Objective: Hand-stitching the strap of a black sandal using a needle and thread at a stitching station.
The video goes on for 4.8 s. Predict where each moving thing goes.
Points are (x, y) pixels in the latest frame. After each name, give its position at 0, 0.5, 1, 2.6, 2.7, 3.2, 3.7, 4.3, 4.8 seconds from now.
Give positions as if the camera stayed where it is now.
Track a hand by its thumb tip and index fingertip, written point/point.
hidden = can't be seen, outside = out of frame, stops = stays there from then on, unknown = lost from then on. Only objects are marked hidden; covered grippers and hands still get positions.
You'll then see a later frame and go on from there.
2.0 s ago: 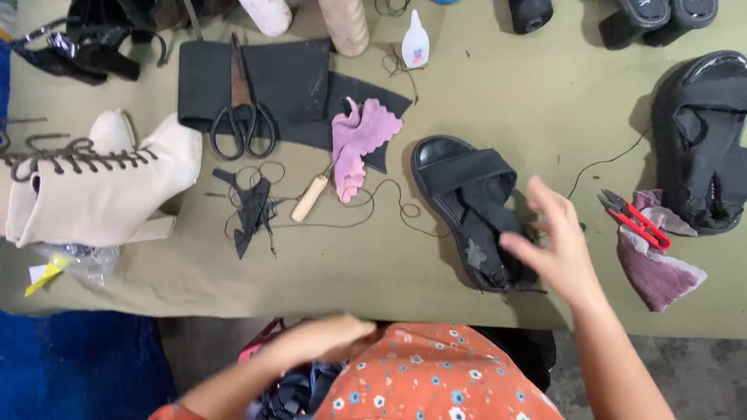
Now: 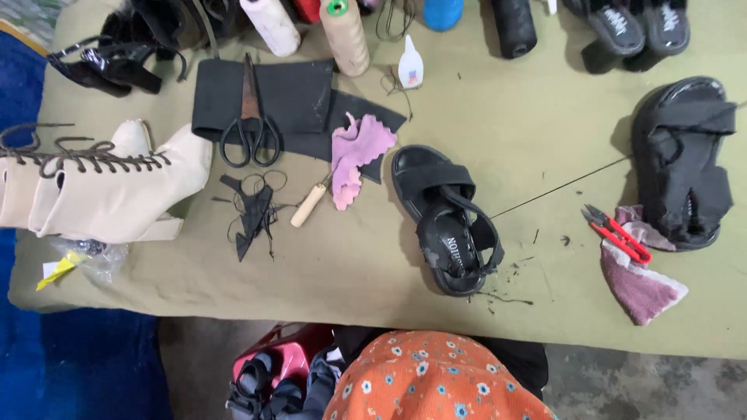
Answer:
black strappy sandal: (444, 219) (444, 219) (444, 219) (444, 219) (444, 219) (441, 201) (449, 202) (452, 200) (461, 186)
wooden-handled stitching awl: (309, 204) (309, 204) (309, 204) (309, 204) (309, 204) (306, 169) (428, 236) (430, 228) (431, 227)
long black stitching thread: hidden (487, 208) (379, 221) (538, 194) (566, 166) stops

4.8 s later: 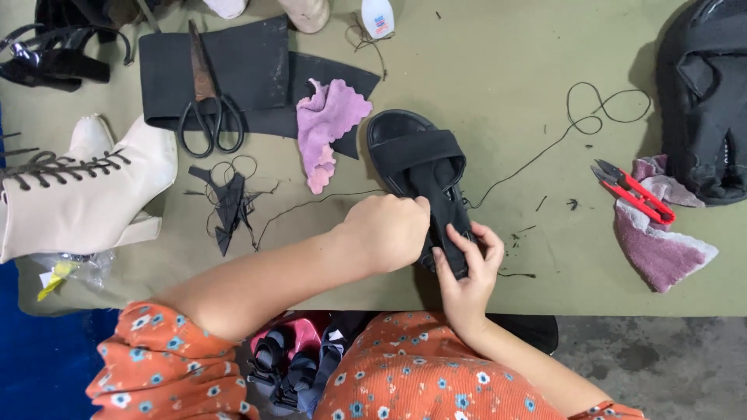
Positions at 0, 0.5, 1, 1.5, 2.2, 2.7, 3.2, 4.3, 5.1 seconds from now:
black strappy sandal: (423, 187) (425, 181) (423, 178) (421, 177) (410, 201) (390, 208) (390, 207) (393, 213) (391, 214)
wooden-handled stitching awl: (409, 219) hidden hidden hidden (407, 223) (384, 235) (385, 234) (394, 238) (391, 236)
long black stitching thread: (572, 126) (572, 126) (572, 126) (572, 126) (572, 126) (507, 164) (496, 175) (477, 218) (474, 218)
left hand: (412, 220)/(413, 216) (417, 211)/(416, 221) (425, 209)/(425, 220) (444, 207)/(436, 210) (409, 234)/(402, 222) (396, 240)/(384, 230) (397, 246)/(390, 225) (401, 245)/(396, 228) (398, 243)/(396, 229)
right hand: (438, 249)/(450, 226) (439, 248)/(444, 229) (439, 248)/(444, 231) (442, 250)/(447, 237) (481, 224)/(487, 170) (494, 169)/(485, 175) (487, 179)/(468, 182) (460, 227)/(471, 239) (460, 225)/(463, 238)

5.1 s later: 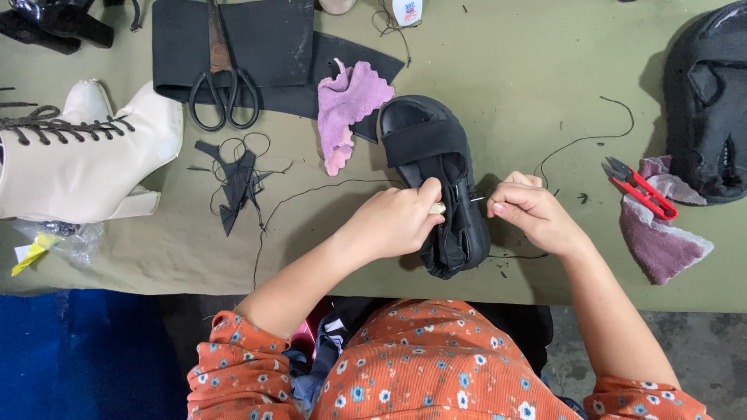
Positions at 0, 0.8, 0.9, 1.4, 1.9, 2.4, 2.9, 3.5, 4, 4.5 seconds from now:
wooden-handled stitching awl: (437, 208) (431, 208) (432, 211) (434, 217) (439, 217) (442, 211) (413, 230) (386, 248) (359, 225) (296, 125)
long black stitching thread: (495, 205) (496, 214) (506, 212) (519, 203) (522, 212) (552, 172) (549, 174) (559, 175) (556, 168) (556, 168)
left hand: (435, 218)/(432, 205) (434, 219)/(432, 199) (439, 223)/(434, 201) (443, 230)/(432, 205) (449, 227)/(442, 200) (452, 215)/(442, 207) (435, 211)/(435, 202) (387, 245)/(392, 220) (359, 237)/(370, 218) (389, 209)/(387, 199)
right hand: (492, 207)/(491, 220) (494, 211)/(496, 228) (506, 205)/(499, 227) (497, 208)/(499, 198) (490, 228)/(476, 212) (457, 238)/(484, 205) (457, 231)/(479, 198) (460, 226)/(482, 191) (458, 215)/(468, 174) (474, 200)/(470, 172)

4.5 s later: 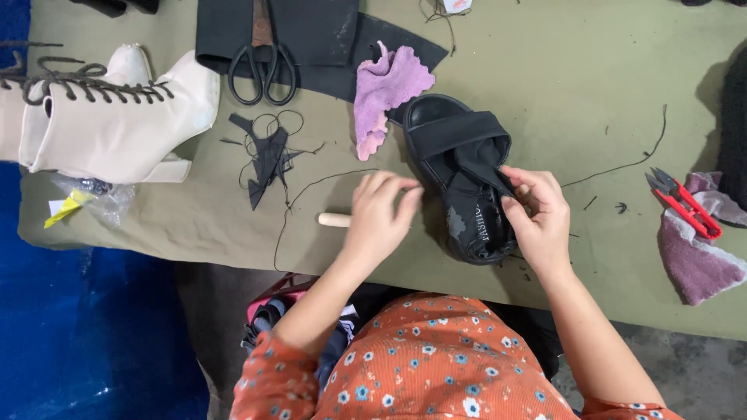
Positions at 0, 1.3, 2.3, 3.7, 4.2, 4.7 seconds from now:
long black stitching thread: (601, 174) (601, 174) (452, 185) (329, 207) (293, 212) (338, 207)
left hand: (418, 199)/(416, 189) (425, 168)/(421, 165) (453, 187)/(454, 184) (181, 220)/(193, 228) (36, 208)/(33, 202) (158, 144)/(137, 104)
right hand: (506, 198)/(505, 169) (504, 198)/(502, 179) (504, 196)/(510, 174) (511, 205)/(504, 200) (534, 191)/(525, 200) (538, 171)/(531, 187)

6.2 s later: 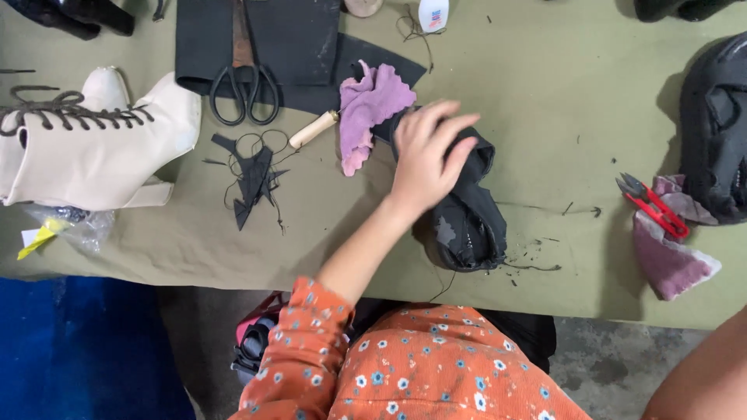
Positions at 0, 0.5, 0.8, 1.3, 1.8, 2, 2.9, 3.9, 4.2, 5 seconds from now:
red thread snips: (654, 208) (654, 208) (654, 208) (654, 208) (654, 208) (654, 208) (654, 208) (587, 166) (437, 237) (436, 210)
long black stitching thread: hidden (580, 181) (580, 181) (580, 181) (474, 213) (471, 208) (553, 191) (602, 208) (480, 207) (484, 199)
left hand: (470, 146)/(467, 135) (448, 233)/(439, 233) (452, 206)/(452, 204) (462, 202)/(459, 207) (473, 196)/(475, 205) (467, 193)/(469, 204) (536, 206)/(532, 212) (577, 209)/(617, 123) (445, 253)/(464, 225) (457, 222)/(431, 212)

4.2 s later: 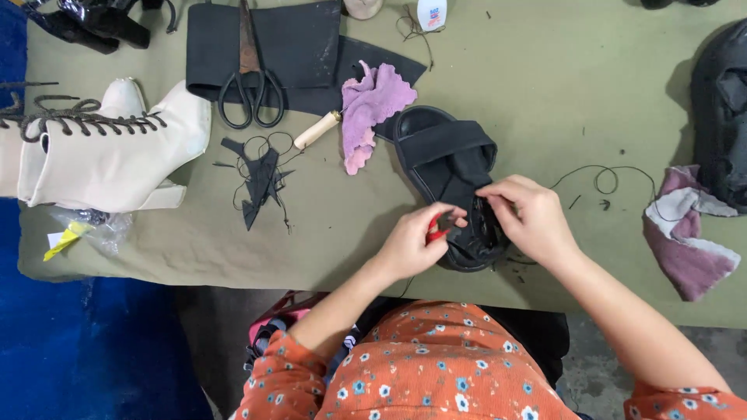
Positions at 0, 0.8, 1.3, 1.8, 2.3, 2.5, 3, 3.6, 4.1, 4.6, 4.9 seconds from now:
black strappy sandal: (451, 187) (451, 187) (451, 187) (451, 187) (451, 187) (451, 187) (451, 187) (447, 183) (438, 189) stops
red thread snips: (440, 228) (437, 200) (449, 199) (441, 190) (456, 204) (455, 204) (437, 185) (440, 187) (409, 198) (398, 204) (399, 203)
long black stitching thread: (481, 194) (486, 186) (486, 186) (485, 184) (485, 184) (485, 185) (545, 176) (582, 166) (582, 166) (549, 179) (543, 181)
left hand: (446, 241)/(464, 212) (455, 208)/(429, 199) (461, 207)/(439, 196) (456, 199)/(429, 188) (469, 206)/(447, 196) (469, 206)/(448, 196) (460, 196)/(433, 182) (450, 195)/(444, 187) (428, 200)/(419, 202) (419, 204)/(405, 208) (420, 204)/(406, 207)
right hand: (492, 195)/(481, 195) (484, 189)/(485, 191) (483, 188)/(486, 190) (482, 190)/(485, 190) (482, 190)/(485, 191) (482, 189)/(483, 192) (540, 172)/(538, 192) (434, 320)/(416, 312) (519, 195)/(508, 188) (472, 197)/(469, 191) (468, 194)/(467, 195)

